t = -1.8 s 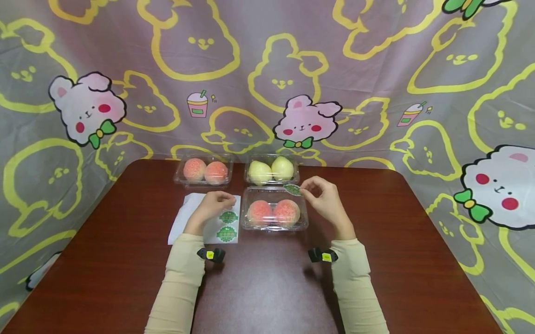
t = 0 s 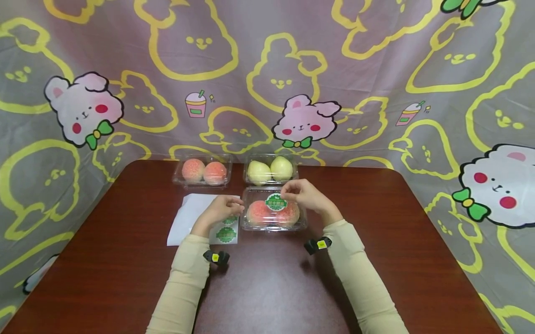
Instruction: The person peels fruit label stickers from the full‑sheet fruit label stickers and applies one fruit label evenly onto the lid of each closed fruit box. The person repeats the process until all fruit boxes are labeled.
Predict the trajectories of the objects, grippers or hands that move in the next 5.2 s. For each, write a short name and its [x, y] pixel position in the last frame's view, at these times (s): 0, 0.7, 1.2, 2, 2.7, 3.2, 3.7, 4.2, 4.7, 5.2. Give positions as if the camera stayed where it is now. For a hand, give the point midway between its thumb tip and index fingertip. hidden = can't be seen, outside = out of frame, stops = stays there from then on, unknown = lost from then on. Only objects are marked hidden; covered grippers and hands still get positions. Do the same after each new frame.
right hand: [282, 198] [280, 199] [279, 198] [278, 199] [278, 200] [277, 201] [276, 200] [281, 200] [273, 208] [265, 217]

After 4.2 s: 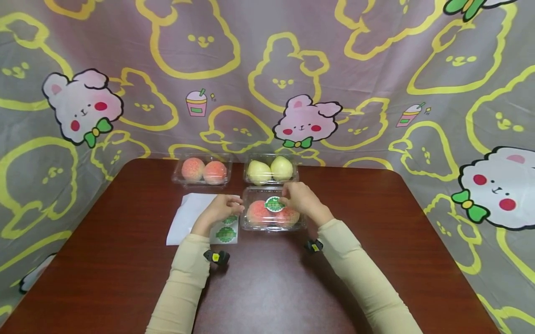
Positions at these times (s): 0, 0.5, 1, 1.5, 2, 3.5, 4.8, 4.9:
right hand: [282, 200] [274, 208] [265, 217] [272, 214] [276, 216] [282, 210] [303, 199] [305, 199]

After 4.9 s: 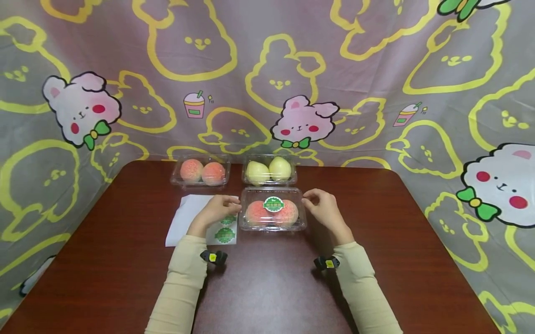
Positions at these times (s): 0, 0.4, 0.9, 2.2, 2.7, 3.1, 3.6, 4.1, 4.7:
round green fruit label sticker: [273, 204] [273, 204] [273, 204] [288, 204] [297, 204] [297, 204] [303, 204] [314, 202] [328, 199]
clear plastic box of two peaches: [273, 211] [273, 211] [272, 211] [286, 211] [295, 211] [296, 211] [300, 210] [311, 209] [325, 205]
left hand: [239, 206] [239, 206] [240, 209] [255, 209] [264, 209] [265, 215] [272, 216] [284, 215] [299, 212]
right hand: [303, 200] [305, 204] [303, 210] [317, 210] [327, 210] [327, 214] [333, 214] [343, 212] [356, 207]

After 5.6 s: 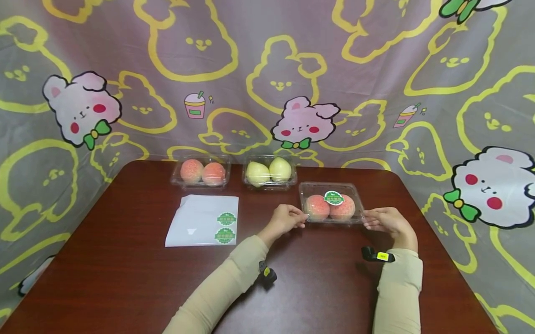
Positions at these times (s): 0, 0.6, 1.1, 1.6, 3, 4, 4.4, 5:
round green fruit label sticker: [334, 198] [336, 193] [338, 188] [338, 187] [338, 173] stops
clear plastic box of two peaches: [331, 204] [333, 198] [335, 193] [335, 192] [336, 180] stops
left hand: [307, 217] [310, 210] [312, 206] [312, 205] [314, 191] [307, 197] [296, 196] [280, 190]
right hand: [364, 214] [363, 209] [364, 202] [364, 207] [364, 192] [363, 194] [356, 190] [335, 188]

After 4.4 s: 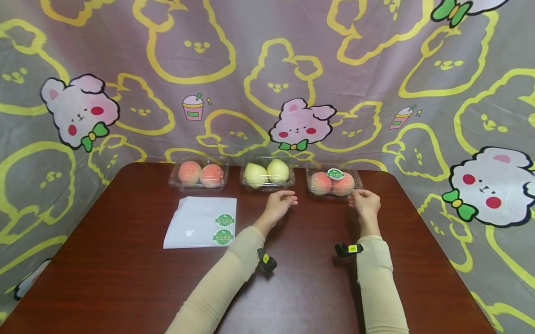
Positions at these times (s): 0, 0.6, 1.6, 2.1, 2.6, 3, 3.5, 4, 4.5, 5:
left hand: [294, 197] [278, 191] [254, 187] [243, 187] [239, 183] [239, 180] [240, 180] [240, 182] [241, 187] [242, 191]
right hand: [354, 191] [333, 188] [305, 190] [298, 189] [294, 185] [293, 181] [293, 181] [294, 184] [295, 189] [296, 192]

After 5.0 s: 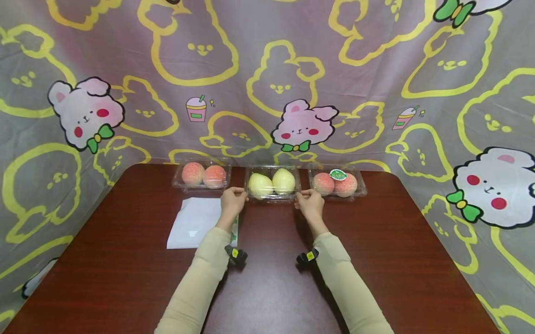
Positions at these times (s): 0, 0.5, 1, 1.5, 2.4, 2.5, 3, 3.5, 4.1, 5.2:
clear plastic box of two yellow pears: [273, 184] [273, 187] [274, 189] [274, 189] [274, 193] [275, 194] [276, 199] [276, 200] [276, 201] [276, 213]
left hand: [244, 192] [246, 197] [243, 195] [245, 188] [245, 195] [245, 196] [245, 201] [245, 196] [246, 198] [245, 211]
right hand: [298, 193] [301, 198] [304, 197] [303, 192] [304, 197] [304, 198] [305, 204] [303, 200] [305, 199] [307, 214]

